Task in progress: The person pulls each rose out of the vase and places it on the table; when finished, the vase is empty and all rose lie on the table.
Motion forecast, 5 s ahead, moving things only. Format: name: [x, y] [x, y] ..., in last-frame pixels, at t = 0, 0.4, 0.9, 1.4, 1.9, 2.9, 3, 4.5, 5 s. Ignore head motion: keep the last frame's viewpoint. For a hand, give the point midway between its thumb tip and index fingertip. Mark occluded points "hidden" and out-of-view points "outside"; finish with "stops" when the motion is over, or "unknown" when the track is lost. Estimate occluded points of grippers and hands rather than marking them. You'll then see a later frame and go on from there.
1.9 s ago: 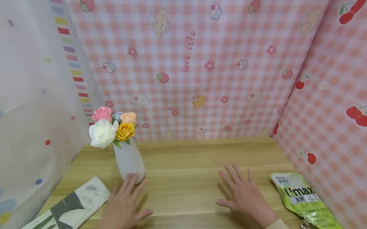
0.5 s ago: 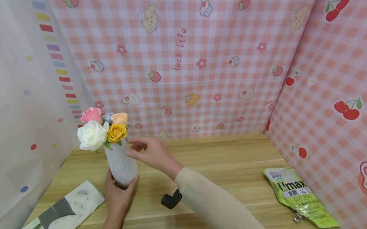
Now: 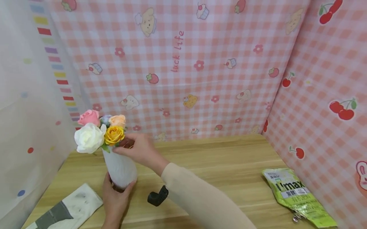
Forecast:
yellow rose: [114, 135] [113, 135] [111, 128] [111, 130] [109, 130] [116, 121] [114, 122] [187, 118] [229, 132]
right hand: [117, 146] [116, 143] [115, 134] [116, 136] [116, 140] [117, 133] [117, 133] [170, 120] [209, 135]

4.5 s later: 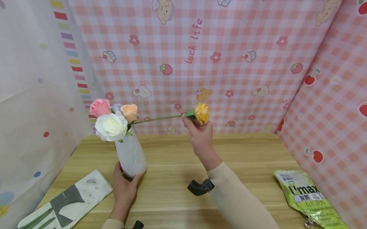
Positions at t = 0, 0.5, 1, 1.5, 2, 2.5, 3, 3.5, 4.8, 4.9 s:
yellow rose: [201, 113] [244, 130] [282, 139] [263, 139] [251, 143] [246, 148] stops
right hand: [183, 114] [223, 132] [259, 146] [254, 149] [247, 152] [243, 157] [239, 158] [240, 162] [244, 164] [244, 164]

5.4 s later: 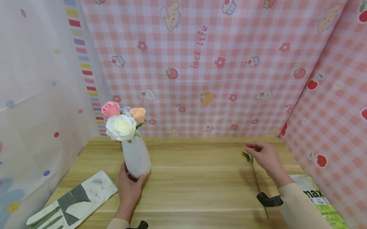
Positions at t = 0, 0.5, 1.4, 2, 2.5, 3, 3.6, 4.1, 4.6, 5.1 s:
white rose: [121, 127] [121, 127] [121, 127] [114, 127] [119, 121] [134, 110] [136, 114] [147, 114] [143, 110] [157, 106]
right hand: [241, 145] [177, 142] [130, 136] [127, 136] [130, 132] [136, 122] [136, 126] [144, 120] [142, 118] [151, 114]

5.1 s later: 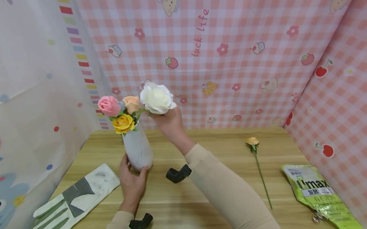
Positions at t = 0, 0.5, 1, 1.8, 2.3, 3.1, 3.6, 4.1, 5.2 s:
white rose: [157, 99] [178, 88] [205, 81] [254, 114] [228, 122] [234, 135] [236, 141] [235, 143] [228, 145]
right hand: [150, 107] [164, 96] [183, 88] [231, 118] [225, 135] [233, 149] [234, 152] [232, 154] [227, 157]

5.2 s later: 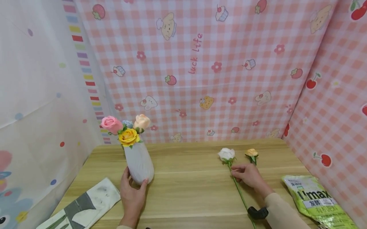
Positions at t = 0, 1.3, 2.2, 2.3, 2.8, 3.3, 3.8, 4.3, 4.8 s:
white rose: [227, 155] [236, 153] stops
right hand: [227, 168] [236, 167] [232, 157] [226, 155] [181, 151] [151, 137] [142, 133] [138, 132] [136, 133]

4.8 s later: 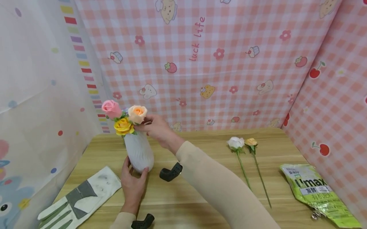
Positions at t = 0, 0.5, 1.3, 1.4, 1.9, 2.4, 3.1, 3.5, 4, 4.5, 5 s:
peach rose: [137, 114] [144, 96] [155, 103] [161, 99] [211, 101] [245, 125] [223, 134] [218, 142] [220, 148] stops
right hand: [136, 123] [137, 106] [144, 110] [148, 106] [188, 106] [221, 128] [219, 146] [218, 152] [219, 157] [221, 159] [221, 168]

